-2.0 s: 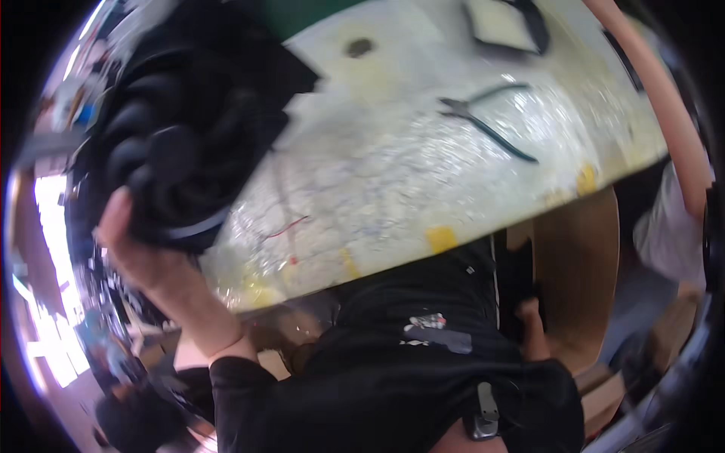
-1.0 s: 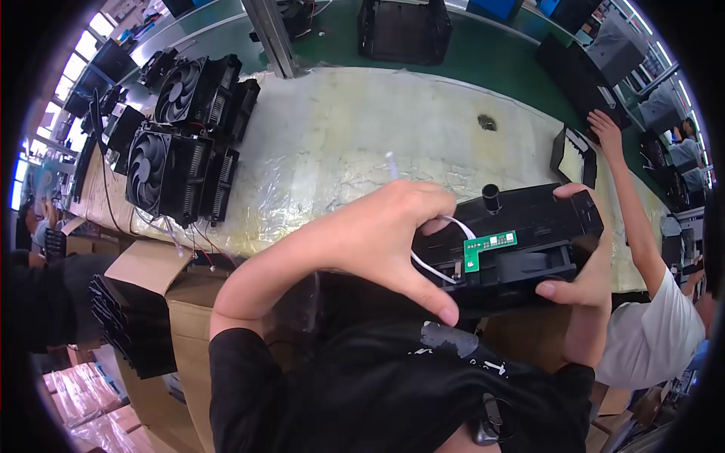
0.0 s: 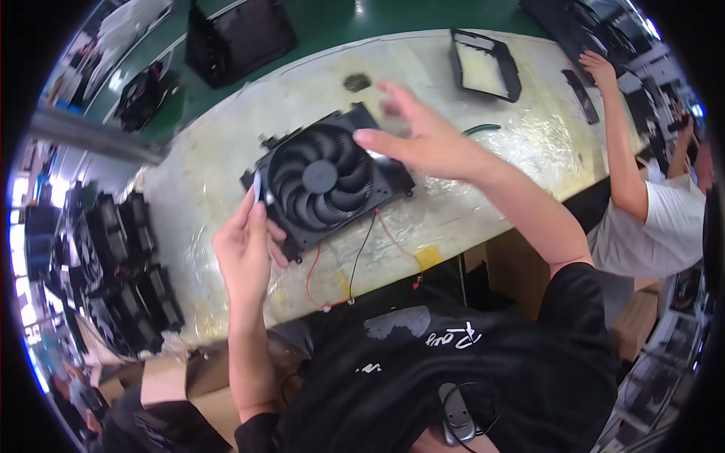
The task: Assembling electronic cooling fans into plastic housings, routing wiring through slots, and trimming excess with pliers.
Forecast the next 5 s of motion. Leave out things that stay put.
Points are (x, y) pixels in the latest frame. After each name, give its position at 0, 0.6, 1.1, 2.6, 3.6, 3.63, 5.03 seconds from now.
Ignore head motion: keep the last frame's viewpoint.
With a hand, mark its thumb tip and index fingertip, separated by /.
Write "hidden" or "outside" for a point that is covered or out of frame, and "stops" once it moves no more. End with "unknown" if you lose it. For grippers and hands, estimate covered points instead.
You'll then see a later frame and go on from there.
black cooling fan assembly with heatsink and wires: (323, 179) (321, 181) (321, 177) (313, 188) (297, 199) stops
white zip tie: hidden hidden (438, 40) (267, 173) (282, 225) (282, 225) (276, 211)
left hand: (262, 204)/(266, 183) (254, 215)/(256, 190) (263, 214)/(247, 190) (263, 227)/(263, 201) (295, 243)/(279, 220) (294, 241)/(279, 221) (273, 221)/(270, 205)
right hand: (364, 131)/(377, 85) (485, 70)/(477, 64) (449, 36)/(439, 27) (254, 149)/(256, 147) (285, 205)/(275, 200) stops

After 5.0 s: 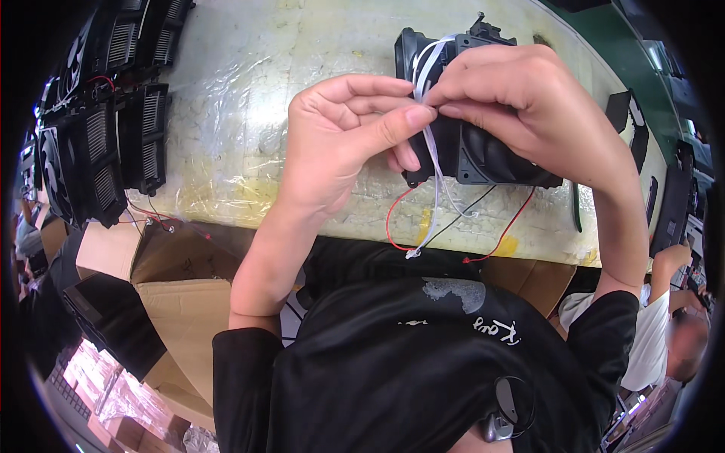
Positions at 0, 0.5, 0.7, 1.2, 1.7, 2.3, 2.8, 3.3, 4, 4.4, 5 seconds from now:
black cooling fan assembly with heatsink and wires: (476, 119) (476, 118) (479, 119) (483, 119) (486, 119) (486, 118) (484, 116) (485, 117) (482, 105) (486, 90) (477, 116)
white zip tie: (431, 109) (432, 119) (431, 119) (433, 117) (434, 116) (434, 115) (431, 111) (433, 122) (446, 132) (436, 127) (415, 118)
left hand: (417, 117)/(415, 94) (417, 134)/(409, 93) (419, 135)/(411, 97) (420, 133)/(416, 91) (429, 128)/(416, 87) (427, 126)/(401, 70) (426, 130)/(396, 73) (431, 133)/(405, 79) (429, 146)/(444, 122) (426, 141)/(441, 128) (399, 124)/(409, 111)
right hand: (455, 111)/(442, 96) (453, 111)/(437, 97) (459, 111)/(440, 98) (455, 108)/(444, 97) (453, 110)/(443, 97) (453, 110)/(445, 104) (443, 111)/(436, 100) (448, 120)/(443, 103) (470, 143)/(475, 135) (456, 176)/(465, 168) (568, 186)/(589, 161)

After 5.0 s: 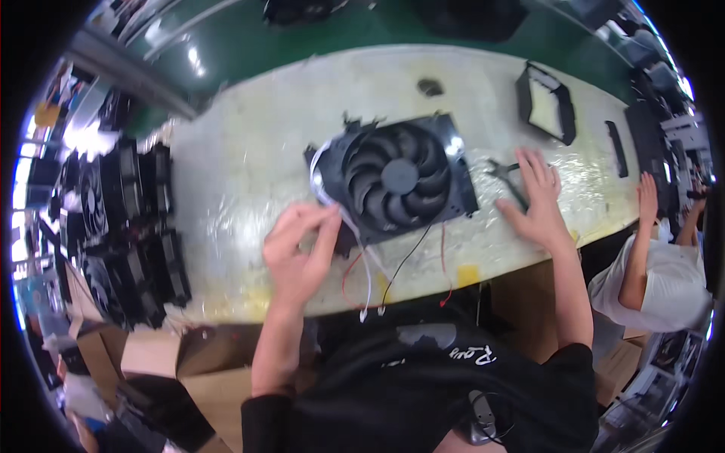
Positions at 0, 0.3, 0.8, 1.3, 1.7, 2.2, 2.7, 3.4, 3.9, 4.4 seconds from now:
black cooling fan assembly with heatsink and wires: (397, 178) (403, 166) (389, 167) (391, 167) (391, 167) (379, 185) (392, 177) (515, 186) (516, 174) (445, 202)
black plastic housing: (470, 17) (470, 17) (470, 17) (470, 17) (470, 17) (470, 17) (480, 4) (320, 74) (335, 133) (335, 149)
green-handled cutting pliers: (510, 179) (552, 171) (347, 209) (451, 185) (489, 179) (516, 176) stops
left hand: (330, 217)/(330, 206) (320, 210)/(316, 202) (322, 210)/(322, 206) (242, 247)/(247, 238) (287, 314)/(282, 309) outside/(376, 26) outside (264, 141)/(240, 137) (239, 176)/(242, 162) (294, 229)/(258, 208)
right hand: (512, 188)/(518, 154) (543, 183)/(544, 161) (431, 195)/(367, 172) (481, 183)/(455, 153) (461, 193)/(454, 145) (376, 234)/(343, 193) (378, 227)/(349, 196) (530, 229)/(548, 174) (587, 172)/(548, 146) (509, 176)/(473, 157)

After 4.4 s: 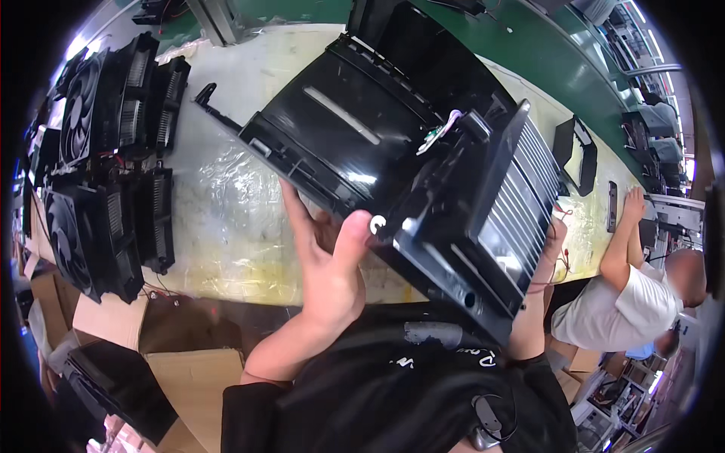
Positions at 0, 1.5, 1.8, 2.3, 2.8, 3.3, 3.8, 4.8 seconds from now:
black cooling fan assembly with heatsink and wires: (481, 221) (461, 215) (466, 199) (454, 186) (423, 186) (457, 170) (621, 72) (593, 73)
black cooling fan assembly with heatsink and wires: outside outside outside outside outside outside outside (528, 16)
black plastic housing: (362, 130) (373, 137) (370, 136) (397, 144) (398, 215) (479, 167) (618, 77) (583, 76)
left hand: (356, 215)/(290, 174) (335, 207)/(317, 157) (345, 194)/(319, 150) (327, 158)/(342, 145) (363, 229)/(354, 183) (381, 233)/(387, 175) (627, 36)/(595, 13) (510, 5)/(481, 2)
right hand: (553, 220)/(521, 190) (489, 216)/(507, 191) (524, 204)/(501, 177) (505, 210)/(484, 201) (572, 314)/(575, 272) (555, 133)/(502, 119) (635, 81)/(626, 74) (635, 108)/(633, 99)

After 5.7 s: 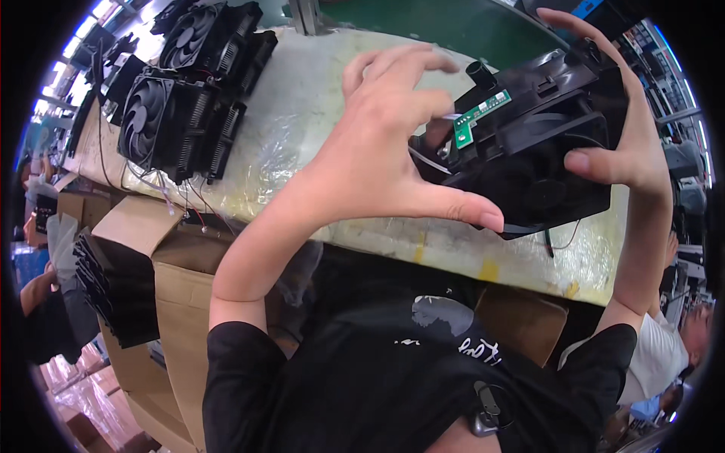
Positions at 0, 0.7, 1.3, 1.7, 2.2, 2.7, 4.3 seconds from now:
black cooling fan assembly with heatsink and wires: (532, 142) (451, 203) (422, 173) (423, 172) (428, 174) (441, 184) (462, 176)
white zip tie: hidden hidden hidden hidden (589, 164) (563, 160) (424, 148)
left hand: (461, 201)/(424, 120) (407, 191)/(413, 157) (400, 167)/(404, 148) (397, 166)/(400, 146) (401, 168)/(407, 148) (400, 176)/(405, 152) (411, 165)/(422, 156)
right hand: (559, 145)/(526, 20) (514, 182)/(511, 142) (579, 175)/(577, 168) (575, 173)/(574, 171) (590, 173)/(590, 165) (588, 148)/(583, 126) (438, 129)/(439, 131)

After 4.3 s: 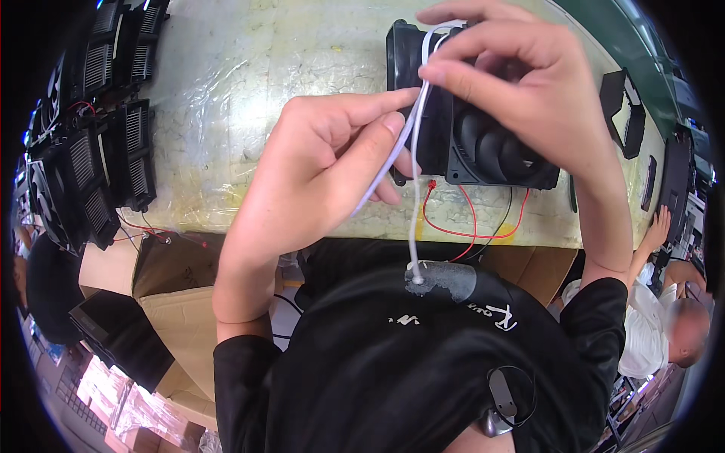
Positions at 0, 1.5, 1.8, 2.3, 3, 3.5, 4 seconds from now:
black cooling fan assembly with heatsink and wires: (476, 113) (472, 121) (472, 119) (484, 121) (477, 112) (464, 106) (497, 113)
green-handled cutting pliers: (573, 195) (573, 195) (573, 195) (573, 195) (573, 195) (573, 195) (599, 169)
white zip tie: (421, 88) (435, 110) (434, 109) (439, 115) (446, 136) (423, 134) (407, 121)
left hand: (401, 122)/(417, 97) (420, 128)/(409, 91) (422, 128)/(406, 90) (431, 127)/(414, 81) (426, 147)/(436, 125) (397, 133)/(410, 115) (398, 123)/(393, 110)
right hand: (444, 58)/(446, 60) (465, 103)/(442, 90) (463, 104)/(443, 93) (470, 101)/(462, 99) (467, 144)/(474, 135) (517, 170)/(528, 152) (589, 169)/(599, 152)

